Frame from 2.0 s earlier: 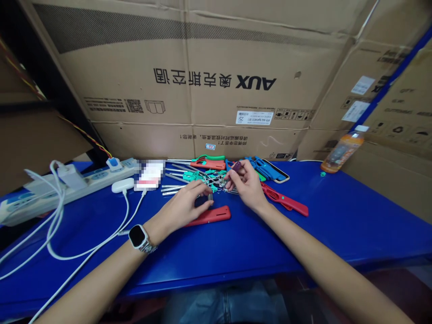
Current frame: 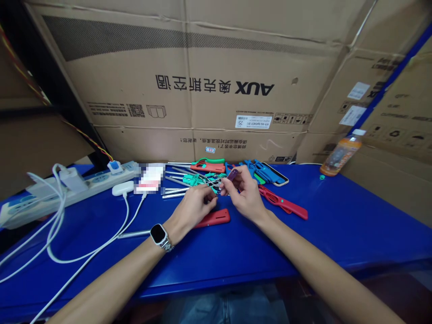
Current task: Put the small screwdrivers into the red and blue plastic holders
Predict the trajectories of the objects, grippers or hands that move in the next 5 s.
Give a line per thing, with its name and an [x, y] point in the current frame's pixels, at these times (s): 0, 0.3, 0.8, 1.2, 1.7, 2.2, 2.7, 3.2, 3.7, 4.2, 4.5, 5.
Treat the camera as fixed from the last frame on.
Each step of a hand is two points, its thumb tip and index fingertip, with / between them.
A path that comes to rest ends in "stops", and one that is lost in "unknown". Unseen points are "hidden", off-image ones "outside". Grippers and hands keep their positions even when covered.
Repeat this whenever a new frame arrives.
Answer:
red utility lighter with metal nozzle: [203, 221] [203, 221] [205, 217] [198, 210] [198, 214] [197, 215] [192, 216] stops
left hand: [215, 198]/[214, 204] [220, 201]/[218, 204] [227, 220]/[227, 213] [220, 213]/[221, 207] [222, 215]/[216, 213] [222, 216]/[216, 214] [228, 173]/[222, 174] [229, 175]/[230, 172] [228, 178]/[234, 175] [227, 178]/[234, 179] [233, 178]/[230, 177] [233, 178]/[230, 175]
right hand: [223, 181]/[229, 180] [223, 181]/[228, 179] [230, 177]/[235, 178] [232, 173]/[238, 175] [226, 180]/[231, 181] [219, 186]/[224, 186] [215, 185]/[219, 184] [216, 188]/[218, 188] [218, 189]/[217, 193] [219, 189]/[215, 187] [211, 190]/[215, 186] [211, 190]/[219, 189]

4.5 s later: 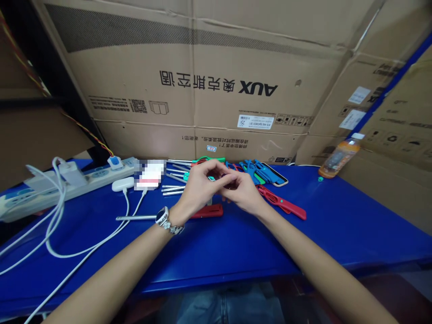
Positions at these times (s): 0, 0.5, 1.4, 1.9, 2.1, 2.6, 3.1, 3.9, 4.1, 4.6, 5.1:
red utility lighter with metal nozzle: [198, 212] [198, 212] [198, 212] [198, 212] [198, 212] [205, 203] [198, 204] [198, 211] stops
small purple-handled screwdriver: hidden hidden hidden hidden hidden hidden [228, 185] [227, 183] [226, 182] [235, 174] [232, 212]
left hand: [236, 177]/[232, 176] [236, 177]/[232, 174] [228, 176]/[236, 173] [231, 178]/[235, 176] [228, 178]/[237, 173] [225, 179]/[229, 177] [199, 208]/[204, 200] [204, 218]/[201, 211] [205, 217]/[202, 212] [199, 217]/[202, 208] [189, 213]/[197, 209]
right hand: [213, 188]/[217, 184] [213, 188]/[221, 187] [223, 187]/[221, 188] [222, 189]/[223, 183] [223, 188]/[221, 189] [218, 189]/[224, 186] [230, 177]/[220, 175] [221, 180]/[229, 180] [222, 182]/[223, 182] [228, 177]/[237, 179] [225, 197]/[236, 202]

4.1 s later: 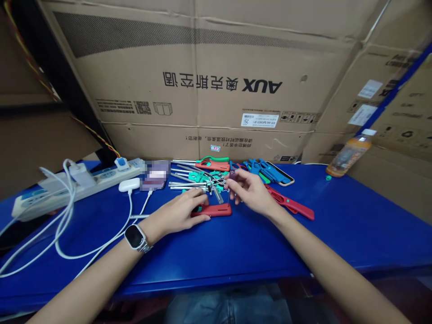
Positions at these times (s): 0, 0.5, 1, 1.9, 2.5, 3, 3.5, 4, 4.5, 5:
red utility lighter with metal nozzle: [203, 211] [202, 211] [203, 208] [206, 199] [215, 193] [227, 201] [232, 207] [236, 214] [234, 218] [227, 226]
small purple-handled screwdriver: [231, 182] [239, 174] [237, 212] hidden hidden hidden hidden hidden hidden hidden
left hand: [210, 216]/[206, 211] [204, 217]/[206, 207] [194, 213]/[201, 209] [201, 202]/[202, 198] [189, 180]/[191, 179] [202, 175]/[203, 175] [201, 166]/[201, 172] [194, 163]/[195, 166] [193, 161]/[189, 167] [194, 164]/[199, 163]
right hand: [226, 182]/[227, 181] [233, 177]/[241, 178] [229, 196]/[241, 202] [216, 207]/[213, 200] [211, 192]/[214, 199] [220, 184]/[222, 190] [222, 187]/[221, 194] [219, 194]/[217, 203] [216, 196]/[216, 205] [211, 196]/[208, 203]

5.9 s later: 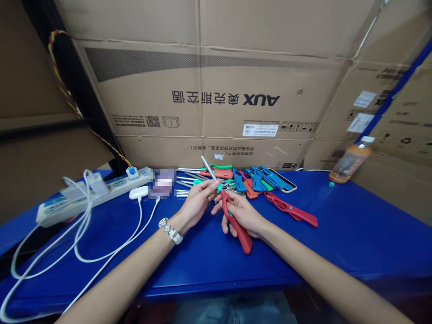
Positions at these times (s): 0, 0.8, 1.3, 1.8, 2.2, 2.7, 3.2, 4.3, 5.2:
red utility lighter with metal nozzle: [229, 212] [229, 207] [225, 164] [216, 169] stops
small green plastic collar: [219, 188] [223, 190] [210, 158] [202, 170] stops
left hand: [222, 184]/[222, 187] [225, 184]/[222, 189] [206, 176]/[205, 182] [200, 185]/[195, 177] [199, 184]/[194, 177] [207, 190]/[201, 184] [210, 195]/[210, 187] [211, 197]/[210, 187] [205, 199]/[199, 185]
right hand: [218, 203]/[217, 202] [218, 198]/[220, 195] [227, 168]/[224, 169] [220, 171]/[219, 167] [219, 177]/[218, 174] [223, 178]/[224, 176] [223, 179]/[222, 176] [221, 170]/[220, 169] [220, 194]/[220, 196]

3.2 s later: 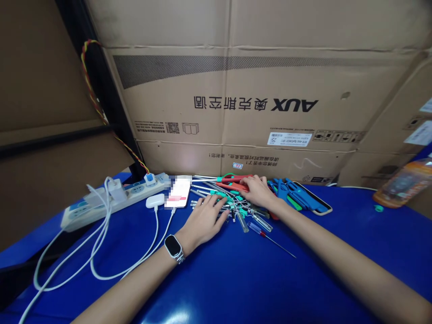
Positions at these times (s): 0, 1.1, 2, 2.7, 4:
left hand: [229, 211]/[229, 200] [230, 213]/[229, 200] [223, 214]/[217, 196] [218, 209]/[210, 191] [217, 210]/[210, 193]
right hand: [242, 190]/[240, 187] [240, 180]/[239, 179] [241, 211]/[240, 213] [239, 226]/[239, 231] [231, 242]/[239, 249]

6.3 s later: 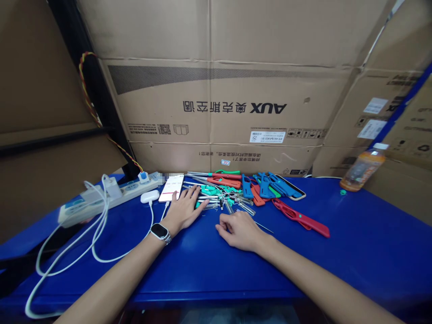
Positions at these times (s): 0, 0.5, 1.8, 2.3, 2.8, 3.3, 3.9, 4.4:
smartphone with white charging cable: [171, 188] [173, 185] [194, 191] [216, 208] [214, 217] stops
left hand: [206, 200]/[201, 188] [196, 192]/[188, 178] [202, 196]/[178, 164] [213, 182]/[212, 190] [211, 191]/[203, 195] [209, 193]/[205, 194] [204, 190]/[202, 195] [216, 198]/[207, 198]
right hand: [218, 226]/[225, 232] [219, 227]/[225, 233] [214, 203]/[209, 202] [232, 193]/[207, 199] [224, 203]/[202, 208] [223, 206]/[204, 208] [223, 207]/[204, 210] [229, 196]/[205, 203]

